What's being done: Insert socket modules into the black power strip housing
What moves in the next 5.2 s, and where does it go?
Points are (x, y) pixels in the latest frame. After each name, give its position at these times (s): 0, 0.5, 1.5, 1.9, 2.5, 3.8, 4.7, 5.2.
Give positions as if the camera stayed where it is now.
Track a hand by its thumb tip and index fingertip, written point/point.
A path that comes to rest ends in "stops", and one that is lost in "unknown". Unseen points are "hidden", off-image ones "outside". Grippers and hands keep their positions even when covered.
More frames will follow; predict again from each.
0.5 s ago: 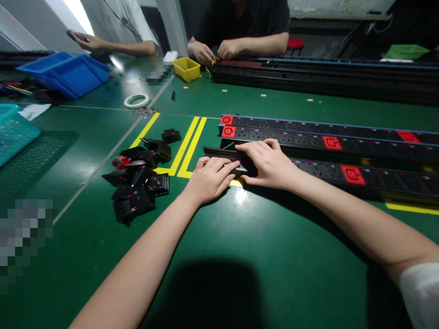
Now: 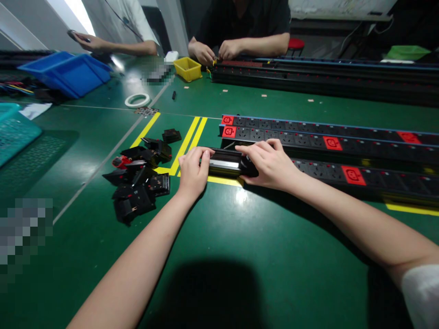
black socket module: (164, 151) (164, 151) (166, 151) (184, 147) (195, 149) (191, 150) (195, 157) (197, 156)
left hand: (208, 151)/(213, 156) (196, 148)/(202, 150) (181, 154)/(170, 144) (186, 154)/(180, 146) (192, 156)/(188, 144) (189, 145)/(181, 143) (183, 146)/(195, 146) (185, 142)/(197, 145)
right hand: (243, 174)/(235, 150) (242, 173)/(236, 155) (244, 175)/(234, 167) stops

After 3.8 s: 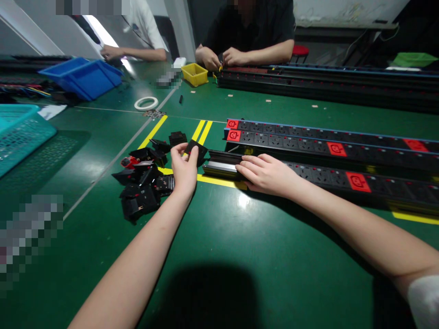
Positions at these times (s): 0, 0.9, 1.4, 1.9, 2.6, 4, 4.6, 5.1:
black socket module: (196, 153) (200, 160) (202, 158) (201, 159) (206, 158) (232, 163) hidden hidden
left hand: (195, 148)/(187, 146) (188, 148)/(200, 148) (191, 145)/(202, 147) (191, 142)/(201, 146) (199, 148)/(206, 151) (221, 163)/(224, 163) (202, 148)/(211, 159) (198, 147)/(207, 157)
right hand: (247, 178)/(238, 170) (247, 178)/(239, 170) (247, 178)/(239, 170) (247, 179)/(238, 170) (246, 179)/(237, 165) (246, 178)/(239, 156) (247, 182)/(231, 163) (248, 184)/(232, 164)

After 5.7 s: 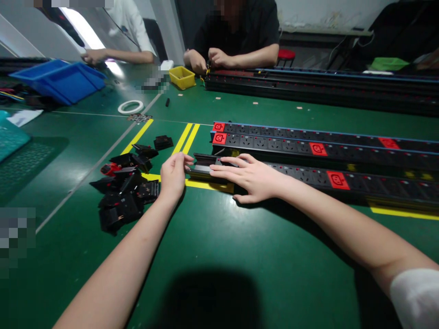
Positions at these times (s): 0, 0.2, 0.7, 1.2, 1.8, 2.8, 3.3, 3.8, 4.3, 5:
black socket module: (163, 142) (163, 142) (163, 142) (167, 143) (179, 152) (183, 161) (185, 160) stops
left hand: (181, 153)/(191, 161) (181, 153)/(191, 161) (177, 146)/(178, 145) (172, 148)/(160, 139) (184, 153)/(175, 145) (180, 159)/(173, 146) (181, 158)/(176, 151) (183, 157)/(176, 152) (177, 160)/(173, 154) (191, 162)/(187, 156)
right hand: (235, 196)/(212, 175) (233, 198)/(217, 177) (231, 197)/(221, 178) (232, 196)/(215, 175) stops

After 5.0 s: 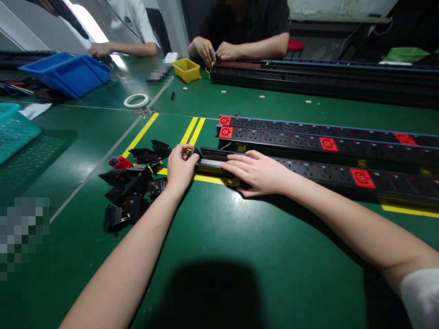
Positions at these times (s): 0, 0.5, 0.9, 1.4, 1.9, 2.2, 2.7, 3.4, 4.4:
left hand: (196, 155)/(192, 150) (192, 152)/(182, 148) (191, 152)/(183, 150) (193, 152)/(190, 144) (183, 146)/(189, 145) (183, 146)/(190, 146) (183, 147)/(190, 148) (184, 145)/(191, 147) (193, 146)/(199, 147)
right hand: (236, 188)/(221, 166) (237, 188)/(221, 167) (237, 188)/(222, 166) (237, 188)/(221, 167) (237, 189)/(219, 167) (237, 188)/(220, 166) (238, 188)/(220, 167) (237, 188)/(221, 166) (237, 177)/(231, 150)

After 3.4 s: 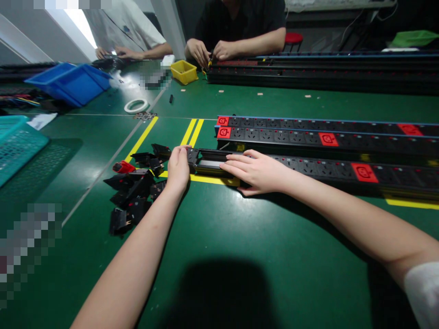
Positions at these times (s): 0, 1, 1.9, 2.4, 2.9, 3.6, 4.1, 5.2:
black socket module: (193, 157) (198, 158) (213, 159) (223, 160) (225, 161) (228, 162) hidden hidden
left hand: (183, 148)/(190, 149) (192, 148)/(198, 148) (204, 155)/(204, 162) (226, 174)/(214, 160) (226, 174)/(218, 155) (223, 172)/(229, 165) (200, 153)/(197, 146) (182, 156)/(176, 148)
right hand: (238, 188)/(220, 167) (237, 177)/(229, 150) (238, 175)/(230, 150) (238, 175)/(230, 150) (238, 175)/(230, 150) (237, 175)/(230, 151) (238, 178)/(223, 160) (237, 178)/(223, 164)

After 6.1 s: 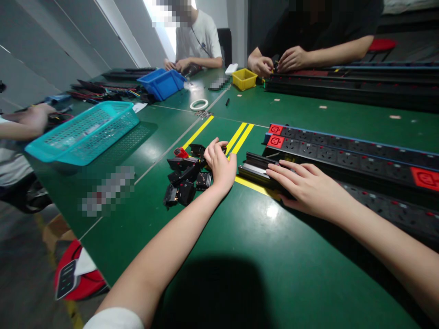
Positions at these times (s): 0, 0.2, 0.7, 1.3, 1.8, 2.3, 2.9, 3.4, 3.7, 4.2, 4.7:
black socket module: (222, 150) (224, 151) (228, 153) (232, 157) (236, 160) (237, 159) (237, 157) (239, 158) (241, 160) (247, 161) (253, 163)
left hand: (228, 156)/(227, 147) (227, 156)/(229, 146) (226, 154)/(231, 146) (229, 151)/(226, 145) (235, 153)/(234, 150) (233, 150)/(236, 148) (230, 146)/(238, 149) (231, 147)/(239, 149) (237, 149)/(244, 152) (251, 159)/(249, 153) (250, 159)/(243, 164)
right hand: (281, 191)/(267, 173) (281, 191)/(267, 173) (281, 190)/(267, 173) (280, 191)/(268, 173) (281, 190)/(268, 172) (280, 190)/(268, 172) (280, 190)/(268, 173) (280, 191)/(268, 172) (280, 188)/(275, 163) stops

